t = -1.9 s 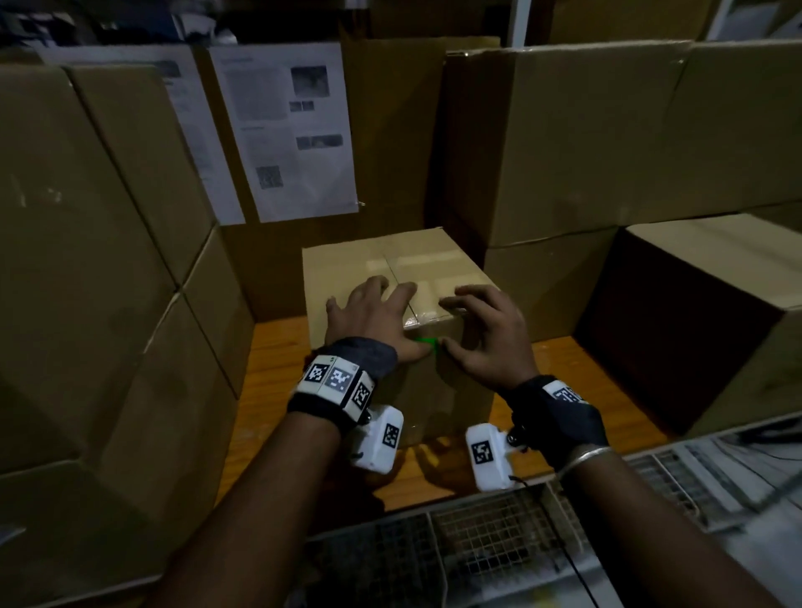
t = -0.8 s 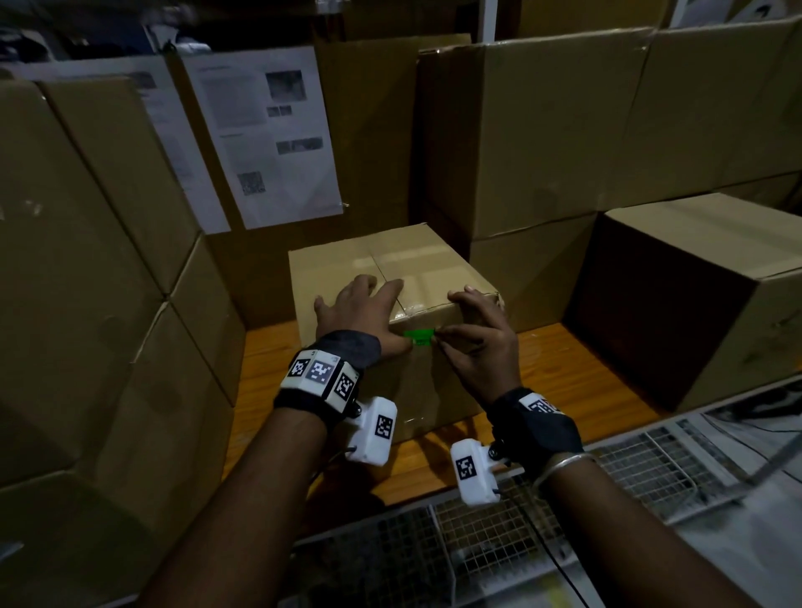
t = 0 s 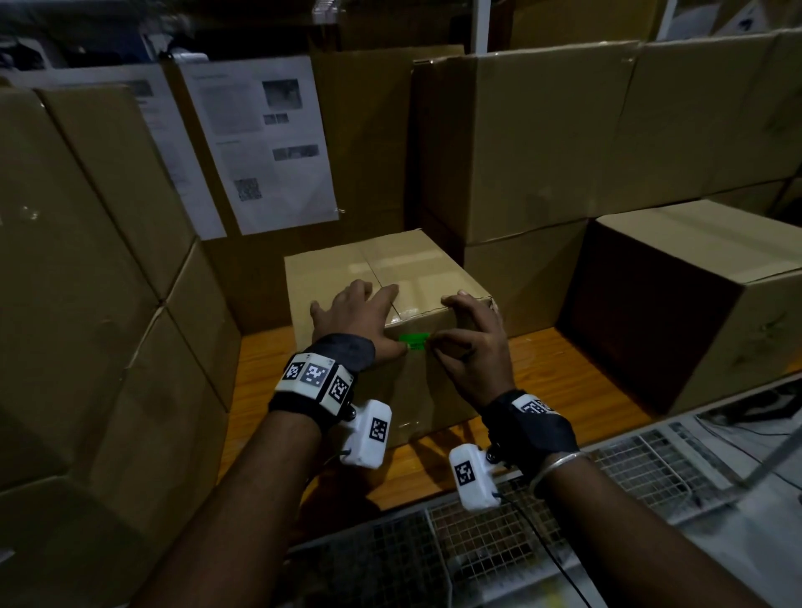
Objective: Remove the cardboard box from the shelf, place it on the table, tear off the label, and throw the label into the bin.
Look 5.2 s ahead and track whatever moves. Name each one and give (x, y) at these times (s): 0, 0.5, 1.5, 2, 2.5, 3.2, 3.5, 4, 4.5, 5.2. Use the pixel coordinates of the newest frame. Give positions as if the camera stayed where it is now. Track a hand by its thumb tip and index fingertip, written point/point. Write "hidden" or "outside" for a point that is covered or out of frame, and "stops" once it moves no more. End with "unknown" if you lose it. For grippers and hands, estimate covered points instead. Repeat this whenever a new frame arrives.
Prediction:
plain cardboard box: (390, 318) (388, 319) (391, 319) (391, 319) (389, 319) (392, 320) (392, 320) (388, 320) (387, 323) (377, 342)
green label: (414, 340) (410, 341) (412, 340) (411, 340) (412, 341) (409, 340) (407, 342) (415, 343) (438, 348) (501, 351)
left hand: (408, 346)/(393, 286) (389, 351)/(394, 288) (402, 347)/(396, 288) (404, 348)/(395, 290) (402, 347)/(395, 289) (401, 348)/(395, 290) (400, 345)/(395, 289) (404, 338)/(395, 288) (410, 330)/(408, 295) (498, 338)/(500, 321)
right hand: (431, 347)/(431, 340) (431, 348)/(430, 337) (431, 345)/(431, 336) (427, 350)/(429, 342) (422, 353)/(420, 332) (420, 345)/(424, 334) (415, 343)/(422, 335) (420, 342)/(420, 339) (444, 345)/(447, 335) (509, 336)/(502, 340)

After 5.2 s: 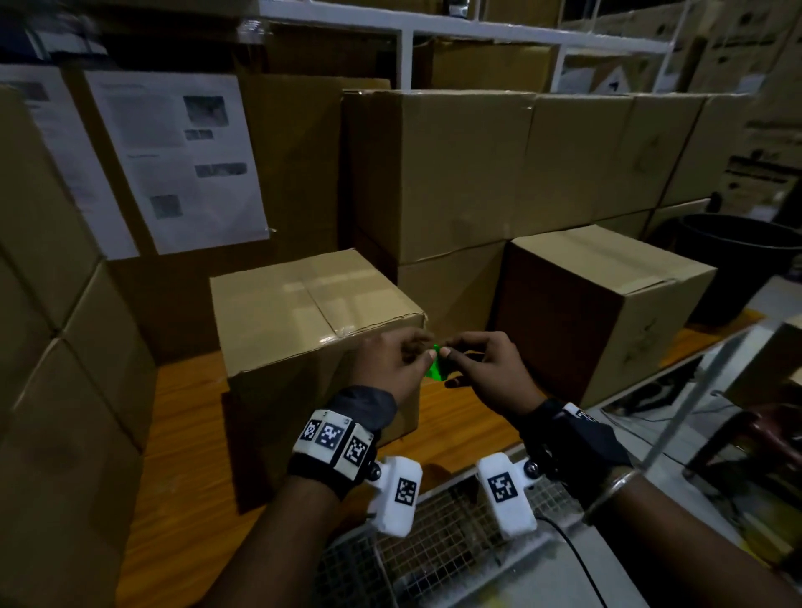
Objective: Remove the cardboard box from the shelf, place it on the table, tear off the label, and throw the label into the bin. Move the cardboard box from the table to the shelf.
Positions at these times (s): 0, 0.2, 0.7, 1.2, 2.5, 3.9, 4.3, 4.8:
green label: (435, 364) (465, 358) (612, 328) (723, 306) (763, 227) hidden hidden hidden
left hand: (432, 352)/(433, 335) (455, 351)/(461, 327) (613, 329)/(620, 300) (725, 316)/(731, 295) (764, 236)/(754, 234) (660, 266)/(650, 261) (551, 324)/(543, 316) (408, 371)/(381, 345)
right hand: (441, 349)/(436, 353) (464, 344)/(463, 339) (617, 320)/(623, 307) (727, 319)/(730, 306) (769, 224)/(769, 222) (685, 252)/(677, 252) (581, 307)/(572, 305) (458, 347)/(436, 313)

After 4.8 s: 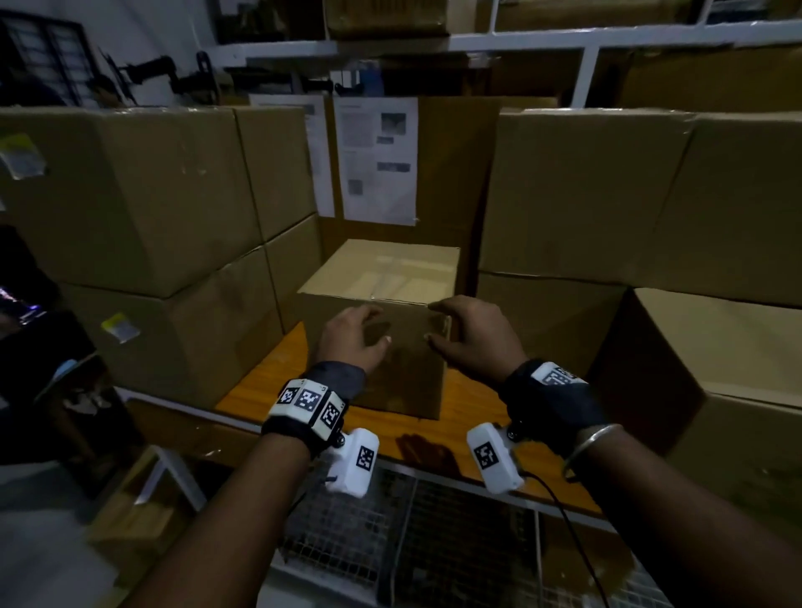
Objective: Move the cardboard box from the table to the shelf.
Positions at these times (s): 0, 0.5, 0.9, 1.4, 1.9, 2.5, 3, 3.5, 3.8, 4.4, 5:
plain cardboard box: (381, 321) (384, 313) (385, 312) (386, 315) (384, 316) (375, 326) (376, 332) (363, 334) (348, 340) (369, 344) (382, 346)
left hand: (386, 338)/(379, 311) (369, 322)/(357, 281) (361, 316)/(362, 286) (362, 327)/(356, 288) (363, 319)/(359, 288) (351, 321)/(359, 298) (307, 291)/(326, 275) (288, 314)/(313, 286) (300, 328)/(310, 292) (307, 317)/(299, 299) (327, 340)/(318, 292)
right hand: (426, 336)/(429, 305) (388, 311)/(395, 288) (380, 320)/(396, 299) (380, 328)/(399, 294) (379, 321)/(394, 281) (391, 327)/(388, 288) (371, 316)/(370, 282) (279, 326)/(317, 303) (309, 342)/(330, 316) (407, 348)/(399, 320) (402, 365)/(431, 318)

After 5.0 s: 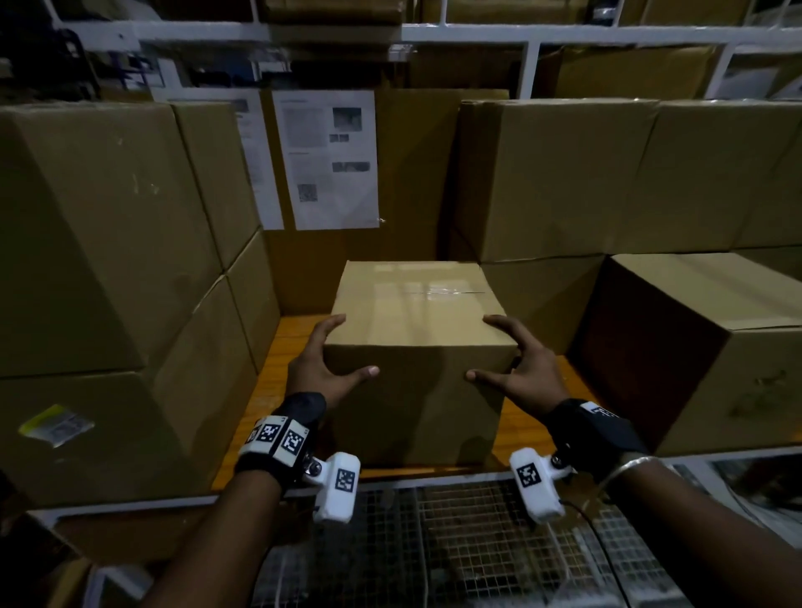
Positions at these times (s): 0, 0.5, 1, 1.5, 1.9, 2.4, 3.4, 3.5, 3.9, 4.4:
plain cardboard box: (417, 360) (460, 350) (560, 263) (652, 243) (684, 248) (671, 243) (684, 228) stops
left hand: (374, 369)/(345, 316) (473, 344)/(432, 272) (745, 214)/(722, 62) outside outside outside/(718, 282) outside/(685, 311) (796, 322)/(681, 314) (775, 321)/(696, 328) (706, 324)/(653, 299)
right hand: (470, 374)/(485, 318) (606, 338)/(609, 269) outside outside outside outside outside outside outside outside

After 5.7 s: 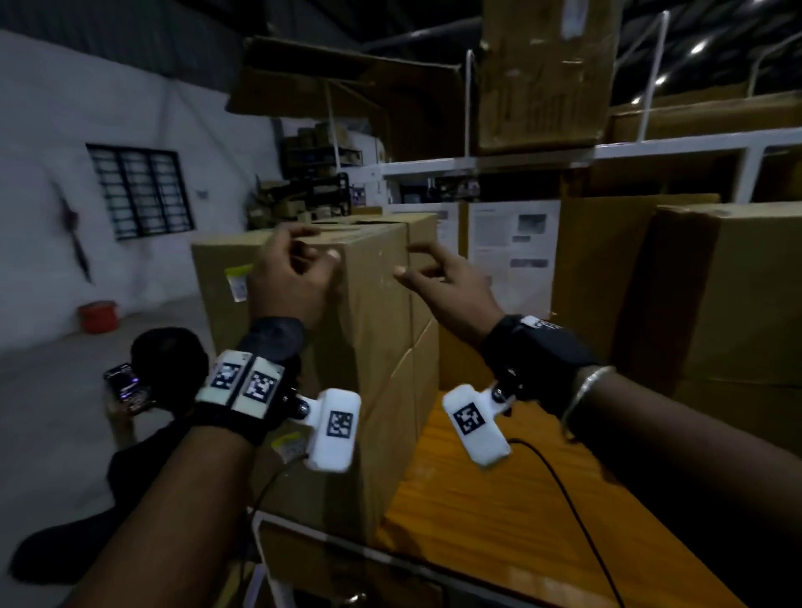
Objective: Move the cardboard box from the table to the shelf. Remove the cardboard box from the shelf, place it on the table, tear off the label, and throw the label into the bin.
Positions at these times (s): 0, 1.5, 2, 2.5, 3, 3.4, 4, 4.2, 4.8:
cardboard box with barcode label: (313, 313) (384, 313) (612, 405) (670, 494) (659, 494) (655, 493) (648, 486) stops
yellow and white barcode label: (239, 282) (348, 266) (588, 359) (657, 479) (651, 517) (651, 510) stops
left hand: (328, 252)/(317, 231) (343, 278)/(290, 203) (549, 367)/(488, 278) (618, 468)/(562, 402) (608, 501)/(569, 452) (613, 499)/(584, 444) (624, 508)/(647, 435) (623, 514)/(647, 436) (643, 509)/(646, 430)
right hand: (396, 264)/(405, 243) (433, 275)/(477, 212) (681, 367)/(733, 290) (747, 502)/(793, 431) (743, 543)/(784, 484) (731, 533)/(765, 458) (679, 533)/(681, 457) (675, 534)/(679, 458) (696, 506)/(696, 474)

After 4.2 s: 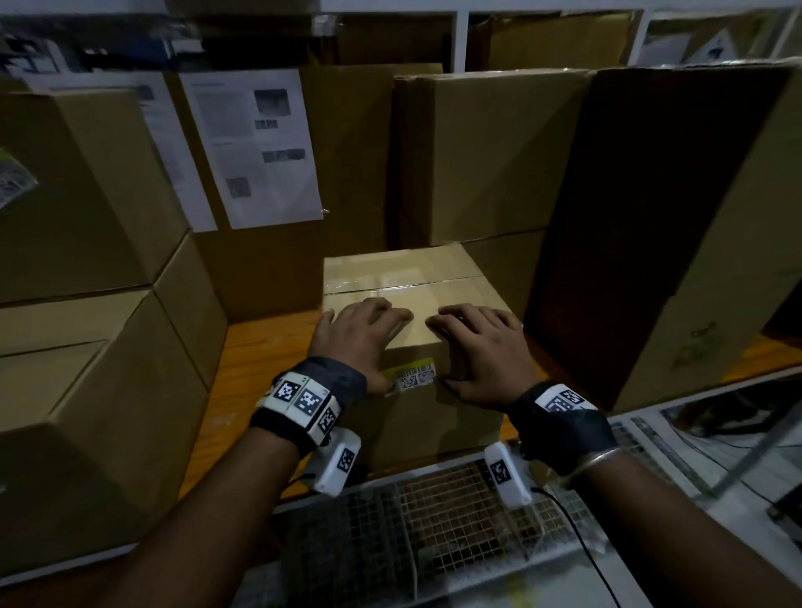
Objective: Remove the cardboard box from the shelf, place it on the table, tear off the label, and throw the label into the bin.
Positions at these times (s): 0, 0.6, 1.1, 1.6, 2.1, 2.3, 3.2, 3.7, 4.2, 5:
left hand: (399, 384)/(408, 309) (413, 373)/(407, 304) (408, 379)/(407, 305) (408, 378)/(408, 304) (408, 379)/(406, 305) (410, 378)/(407, 306) (404, 380)/(406, 307) (401, 377)/(407, 306) (401, 377)/(407, 305) (394, 374)/(406, 307)
right hand: (436, 383)/(433, 320) (446, 356)/(444, 330) (439, 374)/(438, 359) (435, 374)/(439, 355) (441, 385)/(444, 388) (436, 383)/(441, 388) (429, 375)/(438, 371) (434, 376)/(433, 358) (434, 381)/(433, 357) (427, 389)/(429, 368)

